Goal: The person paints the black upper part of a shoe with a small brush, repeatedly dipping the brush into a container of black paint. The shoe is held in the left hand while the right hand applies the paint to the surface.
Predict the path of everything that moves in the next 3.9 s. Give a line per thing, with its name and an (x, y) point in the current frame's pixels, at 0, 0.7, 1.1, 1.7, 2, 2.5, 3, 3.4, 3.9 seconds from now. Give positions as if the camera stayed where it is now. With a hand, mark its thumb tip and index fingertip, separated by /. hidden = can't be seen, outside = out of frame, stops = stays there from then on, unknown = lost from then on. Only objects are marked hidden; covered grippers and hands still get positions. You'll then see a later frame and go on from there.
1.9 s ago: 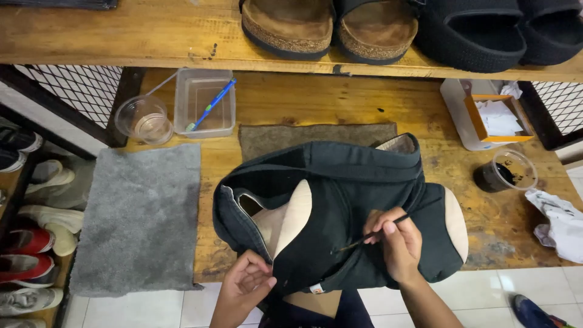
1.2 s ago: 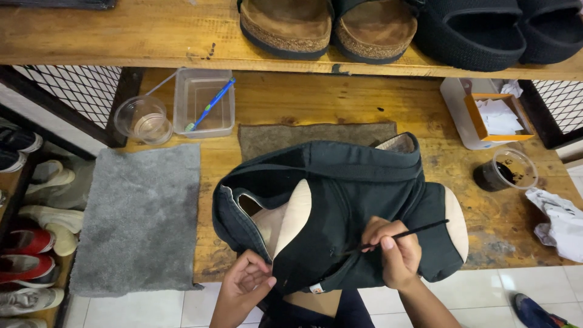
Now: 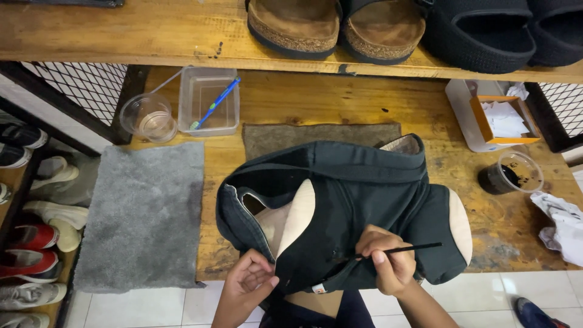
thin black paintbrush: (385, 252) (401, 243) (397, 244) (402, 240) (391, 250) (389, 251) (391, 249) (391, 255) (397, 257)
right hand: (377, 251)/(365, 253) (396, 242)/(382, 245) (389, 245)/(377, 247) (394, 238)/(381, 241) (382, 249)/(370, 251) (380, 250)/(368, 251) (382, 247)/(371, 249) (381, 254)/(370, 255) (387, 255)/(375, 255)

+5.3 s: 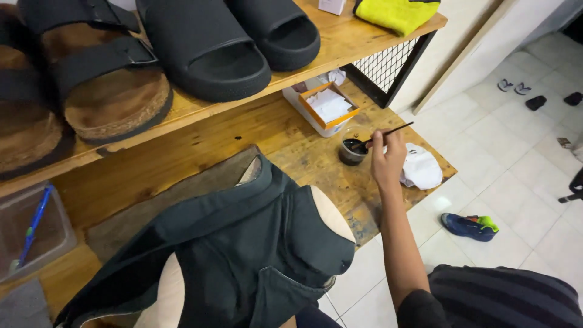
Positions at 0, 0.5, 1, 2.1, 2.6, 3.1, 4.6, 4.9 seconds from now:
black fabric bag with beige padding: hidden hidden (234, 258) (228, 267) stops
thin black paintbrush: (382, 136) (377, 135) (407, 143) (262, 243) (252, 253) (249, 262) (272, 287) (296, 277)
right hand: (379, 129)/(373, 137) (372, 134)/(369, 141) (406, 139)/(402, 143) (262, 236)/(257, 251) (250, 250)/(247, 264) (246, 262)/(243, 275) (259, 296)/(253, 302) (281, 284)/(274, 286)

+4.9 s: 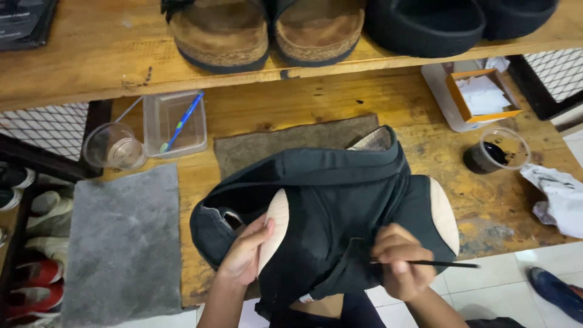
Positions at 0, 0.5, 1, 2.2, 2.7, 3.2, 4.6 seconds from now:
thin black paintbrush: (414, 262) (580, 166) (540, 150) (389, 249) (396, 250) (396, 257) (399, 271)
left hand: (273, 222)/(287, 206) (270, 220)/(280, 211) (268, 223)/(269, 222) (273, 222)/(289, 206) stops
right hand: (397, 262)/(383, 260) outside/(561, 160) (531, 147)/(514, 152) (386, 250)/(371, 254) (392, 250)/(377, 252) (389, 256)/(374, 256) (387, 269)/(373, 268)

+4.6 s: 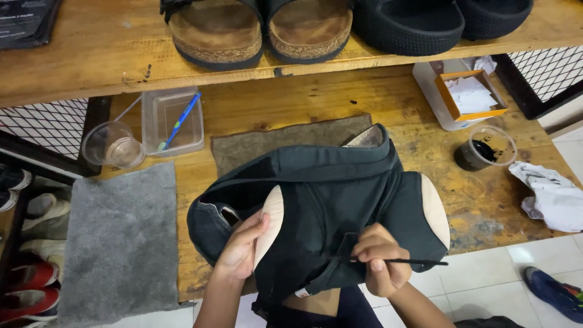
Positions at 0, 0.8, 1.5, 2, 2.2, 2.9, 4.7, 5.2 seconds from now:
thin black paintbrush: (388, 261) (384, 268) (390, 266) (386, 266) (381, 278) (361, 306) (554, 149) (539, 150)
right hand: (376, 259)/(363, 259) (372, 266)/(360, 264) (381, 263)/(367, 260) (374, 263)/(359, 260) (371, 280)/(358, 275) (336, 303)/(337, 295) (549, 142)/(538, 148) (529, 145)/(520, 152)

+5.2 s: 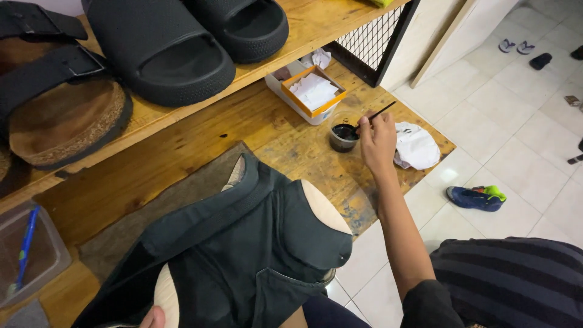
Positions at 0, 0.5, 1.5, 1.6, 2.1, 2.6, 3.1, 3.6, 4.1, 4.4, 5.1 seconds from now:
black fabric bag with beige padding: hidden (218, 262) (225, 272) stops
thin black paintbrush: (373, 118) (376, 119) (252, 265) (251, 266) (249, 267) (253, 272) (255, 272) (280, 285) (275, 326) (285, 315) (290, 316)
right hand: (364, 117)/(362, 125) (372, 117)/(367, 121) (247, 271)/(243, 281) (245, 272)/(242, 282) (242, 272)/(237, 283) (244, 281)/(238, 288) (246, 279)/(239, 289) (270, 290)/(265, 292) outside/(262, 321) (269, 318)/(262, 314) (275, 323)/(267, 321)

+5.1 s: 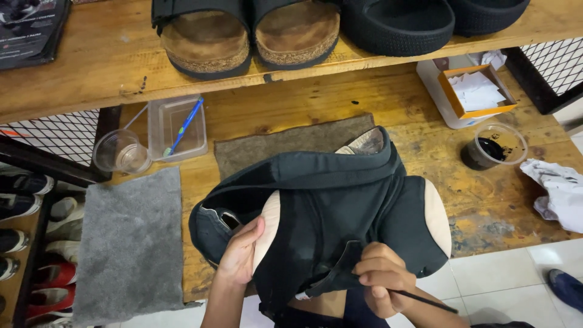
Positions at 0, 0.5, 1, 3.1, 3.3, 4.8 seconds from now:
black fabric bag with beige padding: (320, 222) (319, 223) (320, 223) hidden (304, 217) (317, 220)
thin black paintbrush: (392, 289) (387, 279) (380, 296) (545, 146) (549, 150) (368, 222)
right hand: (377, 286)/(364, 281) (375, 273)/(361, 268) (368, 290)/(355, 283) (536, 140)/(522, 151) (547, 145)/(537, 147) (363, 222)/(352, 232)

